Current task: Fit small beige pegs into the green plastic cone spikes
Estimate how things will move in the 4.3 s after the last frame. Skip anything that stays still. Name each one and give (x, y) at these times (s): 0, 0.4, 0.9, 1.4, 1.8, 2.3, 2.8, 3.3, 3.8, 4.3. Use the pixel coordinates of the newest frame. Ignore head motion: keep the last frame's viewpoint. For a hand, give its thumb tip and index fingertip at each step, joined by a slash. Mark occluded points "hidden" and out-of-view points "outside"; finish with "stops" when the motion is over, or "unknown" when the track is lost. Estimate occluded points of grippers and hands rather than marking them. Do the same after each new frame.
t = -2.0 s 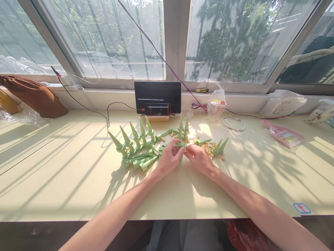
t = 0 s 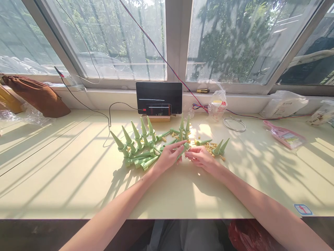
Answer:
right hand: (186, 153)/(188, 158) (186, 153)/(188, 159) (187, 152)/(188, 157) (188, 147)/(188, 154) (185, 152)/(184, 152) (186, 153)/(188, 158) (185, 153)/(189, 160) (186, 153)/(190, 159) (188, 152)/(190, 156) (186, 148)/(187, 154)

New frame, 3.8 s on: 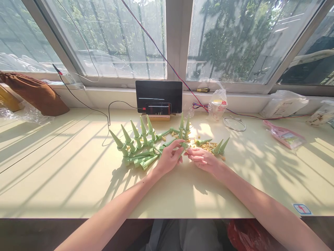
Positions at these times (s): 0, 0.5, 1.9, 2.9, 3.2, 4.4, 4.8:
green plastic cone spike: (184, 148) (182, 150) (184, 155) (185, 152) (185, 152) (186, 151) (184, 150)
right hand: (188, 151)/(190, 156) (186, 148)/(187, 153) (190, 154)/(194, 157) (187, 157)/(189, 162) (186, 158)/(189, 161) (188, 156)/(196, 159) (188, 149)/(188, 158)

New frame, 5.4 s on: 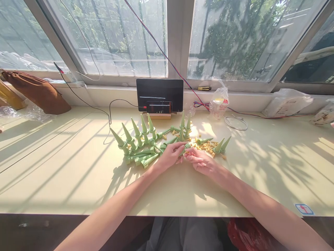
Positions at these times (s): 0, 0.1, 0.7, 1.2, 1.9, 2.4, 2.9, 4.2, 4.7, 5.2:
green plastic cone spike: (185, 149) (185, 149) (185, 148) (185, 149) (184, 150) (185, 149) (185, 148) (183, 147) (182, 156) (182, 159)
left hand: (186, 146)/(189, 146) (186, 146)/(189, 146) (187, 146)/(189, 146) (187, 146)/(189, 146) (188, 145)/(190, 146) (189, 146)/(189, 151) (189, 146)/(190, 153) (184, 144)/(184, 140) (185, 148)/(184, 145) (183, 148)/(184, 145)
right hand: (188, 154)/(190, 152) (188, 155)/(190, 153) (186, 150)/(189, 152) (186, 148)/(188, 152) (186, 145)/(187, 155) (186, 147)/(188, 157) (186, 148)/(187, 157) (188, 144)/(189, 153) (188, 149)/(191, 156) (193, 140)/(199, 149)

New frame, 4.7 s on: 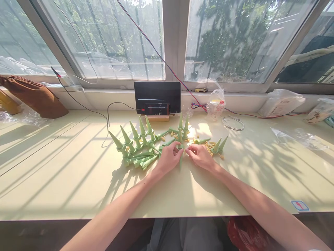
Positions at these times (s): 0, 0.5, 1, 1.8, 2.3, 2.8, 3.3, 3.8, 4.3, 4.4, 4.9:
small beige peg: hidden (191, 147) (191, 148) (190, 144) (190, 144) (187, 145) (187, 145) (184, 145) (183, 146) (183, 146) (189, 143)
left hand: (183, 150)/(182, 146) (181, 149)/(182, 146) (184, 149)/(183, 154) (180, 148)/(182, 148) (181, 148)/(183, 147) (181, 148)/(183, 147) (181, 148)/(183, 148) (183, 147)/(183, 150) stops
right hand: (186, 150)/(189, 157) (191, 142)/(197, 150) (193, 141)/(196, 148) (190, 145)/(187, 138) (190, 146)/(185, 140) (189, 148)/(185, 145) (189, 147)/(186, 143) (186, 149)/(183, 144) (185, 150)/(182, 147) (185, 150)/(182, 147) (189, 145)/(186, 144)

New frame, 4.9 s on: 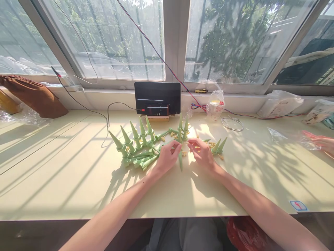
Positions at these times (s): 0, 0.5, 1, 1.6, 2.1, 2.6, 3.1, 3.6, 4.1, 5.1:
green plastic cone spike: (181, 160) (181, 159) (181, 159) (180, 159) (180, 159) (180, 160) (181, 160) (181, 159) (179, 156) (175, 147)
left hand: (182, 145)/(181, 151) (180, 145)/(175, 153) (179, 147)/(181, 146) (179, 148)/(182, 147) (180, 149)/(182, 146) (180, 149)/(182, 148) (180, 149)/(181, 150) (182, 148)/(182, 148) (187, 152)/(183, 148) (182, 144)/(176, 141)

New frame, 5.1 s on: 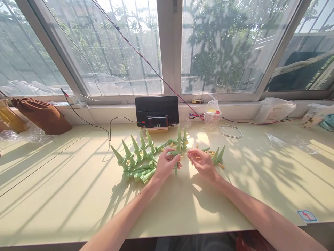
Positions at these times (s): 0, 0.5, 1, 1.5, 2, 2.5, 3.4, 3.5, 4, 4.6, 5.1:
left hand: (182, 154)/(176, 152) (183, 155)/(177, 152) (182, 153)/(176, 152) (183, 154)/(177, 152) (186, 158)/(179, 153) (186, 159)/(180, 152) (187, 159)/(181, 152) (187, 159)/(181, 153) (187, 160)/(182, 153) stops
right hand: (189, 155)/(187, 156) (188, 157)/(186, 158) (188, 156)/(187, 157) (187, 158)/(187, 158) (186, 159)/(185, 160) (186, 159)/(186, 160) (186, 158)/(185, 161) (186, 158)/(185, 161) (187, 156)/(192, 168) (185, 159)/(192, 168) (187, 156)/(188, 170)

